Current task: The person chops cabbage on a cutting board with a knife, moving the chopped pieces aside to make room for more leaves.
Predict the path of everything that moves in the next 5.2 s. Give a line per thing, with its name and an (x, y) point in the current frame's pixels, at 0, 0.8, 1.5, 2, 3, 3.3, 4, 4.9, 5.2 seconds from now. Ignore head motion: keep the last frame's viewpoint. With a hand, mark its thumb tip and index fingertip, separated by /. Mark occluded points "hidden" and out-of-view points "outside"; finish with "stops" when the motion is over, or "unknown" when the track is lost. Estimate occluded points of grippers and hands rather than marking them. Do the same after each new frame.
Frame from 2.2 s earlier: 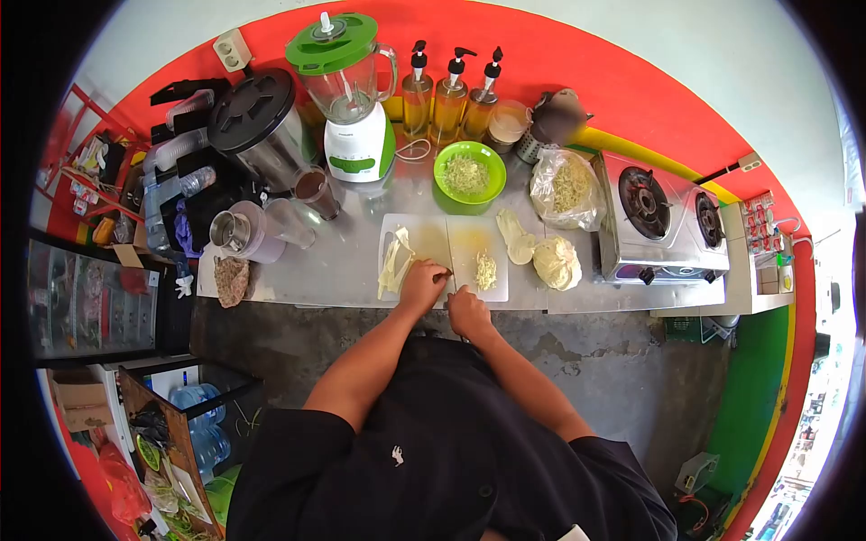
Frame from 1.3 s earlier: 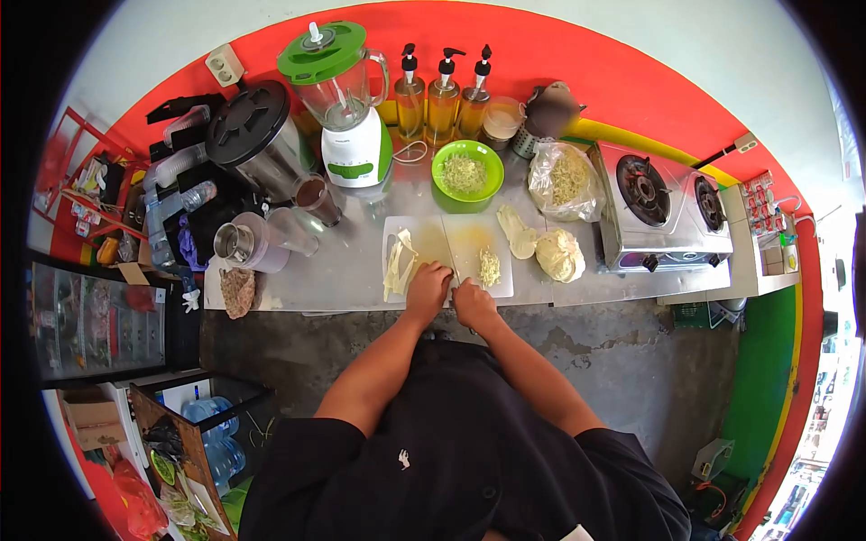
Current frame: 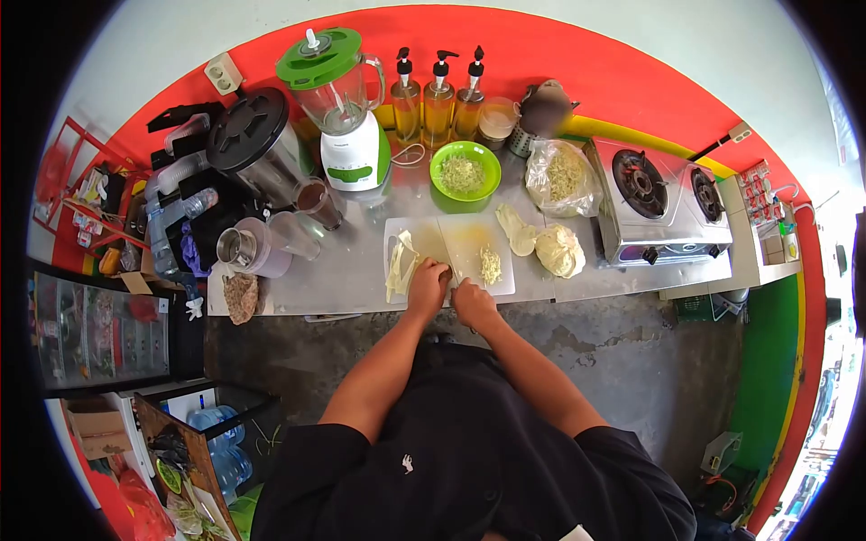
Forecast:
kitchen knife: (451, 260) (447, 259) (444, 261) (444, 262) (466, 262) (480, 259) (464, 262) stops
bunch of cabbage leaf strips: (445, 276) (444, 276) (441, 274) (435, 271) (444, 268) (443, 269) (423, 268) (456, 275) (456, 274)
right hand: (451, 290)/(465, 291) (448, 290)/(463, 288) (447, 292)/(463, 290) (448, 295)/(462, 294) (467, 294)/(480, 297) (478, 289)/(489, 294) (467, 293)/(479, 295) stops

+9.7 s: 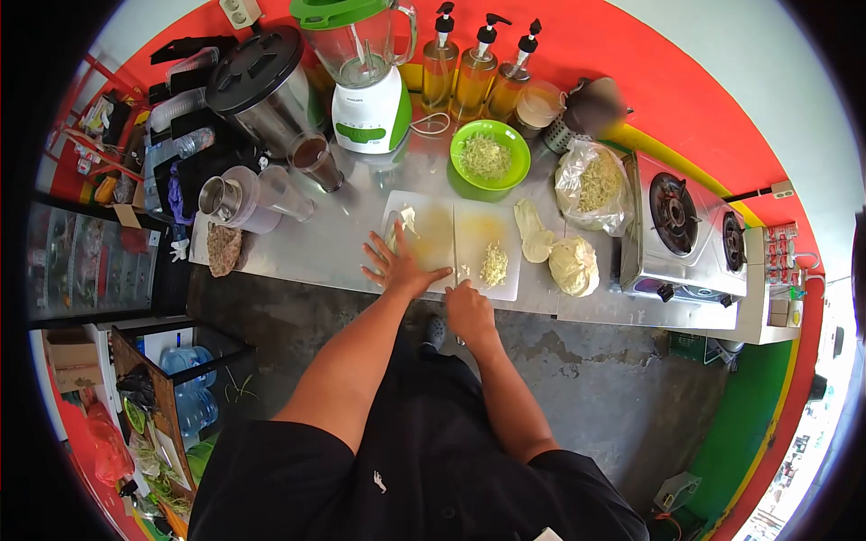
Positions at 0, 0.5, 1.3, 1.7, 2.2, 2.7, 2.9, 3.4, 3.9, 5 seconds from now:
kitchen knife: (455, 254) (474, 256) (454, 265) (453, 259) (451, 259) (451, 253) stops
right hand: (446, 288)/(463, 291) (464, 291)/(477, 297) (449, 301)/(464, 303) (449, 293)/(465, 296) (443, 293)/(458, 298) (445, 288)/(462, 292) (440, 293)/(457, 297) (443, 288)/(459, 295) (441, 295)/(456, 302) (439, 287)/(454, 294)

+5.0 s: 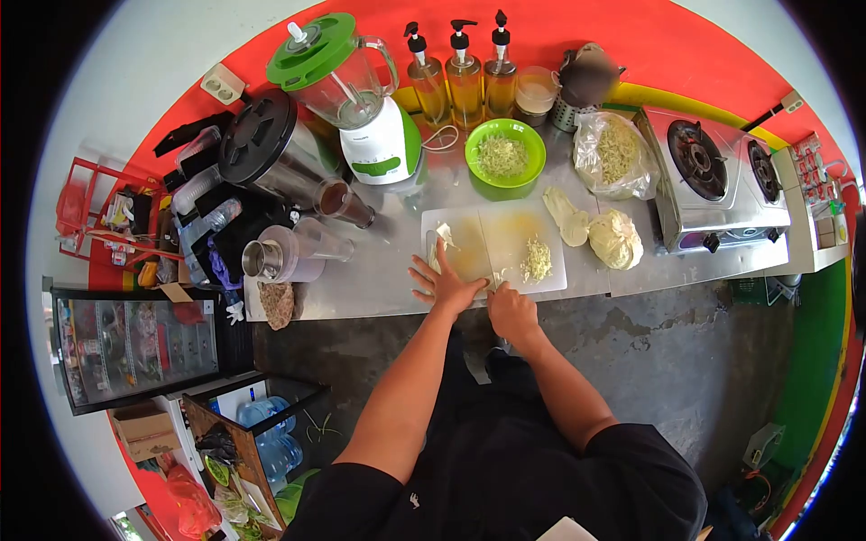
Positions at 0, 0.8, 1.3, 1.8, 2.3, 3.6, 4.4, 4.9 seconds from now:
kitchen knife: (489, 257) (487, 258) (486, 261) (486, 262) (516, 260) (499, 265) (494, 268) (489, 263)
right hand: (489, 292)/(505, 296) (490, 296)/(506, 297) (487, 298)/(505, 301) (486, 299)/(503, 301) (518, 297)/(536, 298) (507, 304)/(520, 299) (513, 312)/(520, 291) (510, 305)/(516, 283)

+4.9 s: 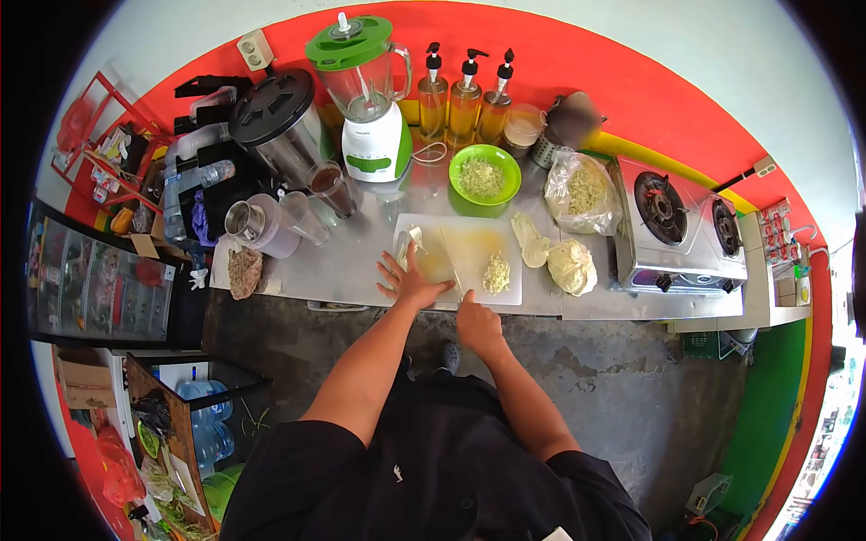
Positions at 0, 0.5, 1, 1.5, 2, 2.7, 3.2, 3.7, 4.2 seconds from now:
kitchen knife: (453, 269) (453, 271) (454, 270) (454, 264) (469, 270) (460, 264) (472, 262) (476, 263) (484, 271)
right hand: (466, 311)/(475, 292) (466, 314)/(474, 299) (462, 313)/(472, 298) (461, 302)/(473, 288) (470, 307)/(483, 303) (463, 307)/(477, 301) (475, 303)/(487, 299) (482, 305)/(494, 300) (493, 313)/(504, 305)

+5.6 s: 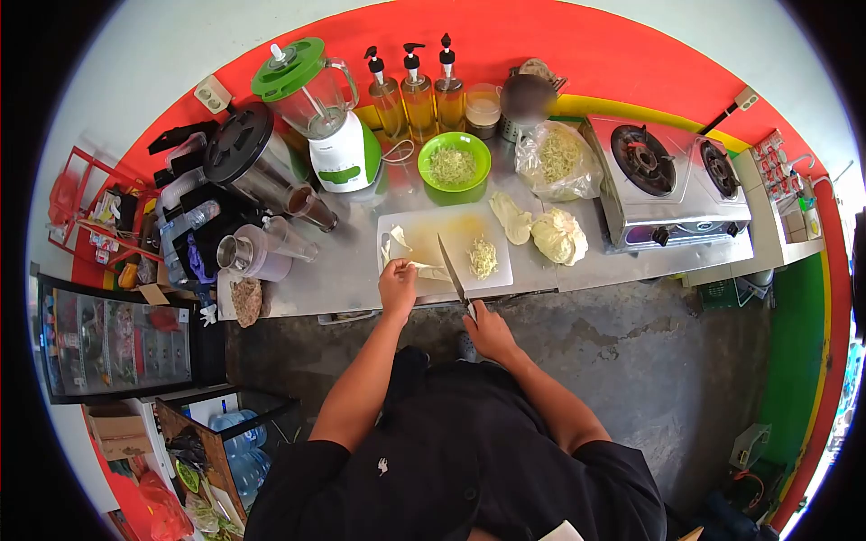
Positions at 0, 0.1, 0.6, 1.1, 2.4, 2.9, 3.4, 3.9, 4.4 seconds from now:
kitchen knife: (453, 273) (453, 271) (466, 264) (465, 263) (460, 261) stops
pale cabbage leaf strips: (430, 272) (430, 274) (444, 276) stops
left hand: (412, 261)/(409, 258) (404, 267)/(399, 263) (455, 282)/(460, 273) (461, 278)/(461, 274) (457, 277)/(457, 275) stops

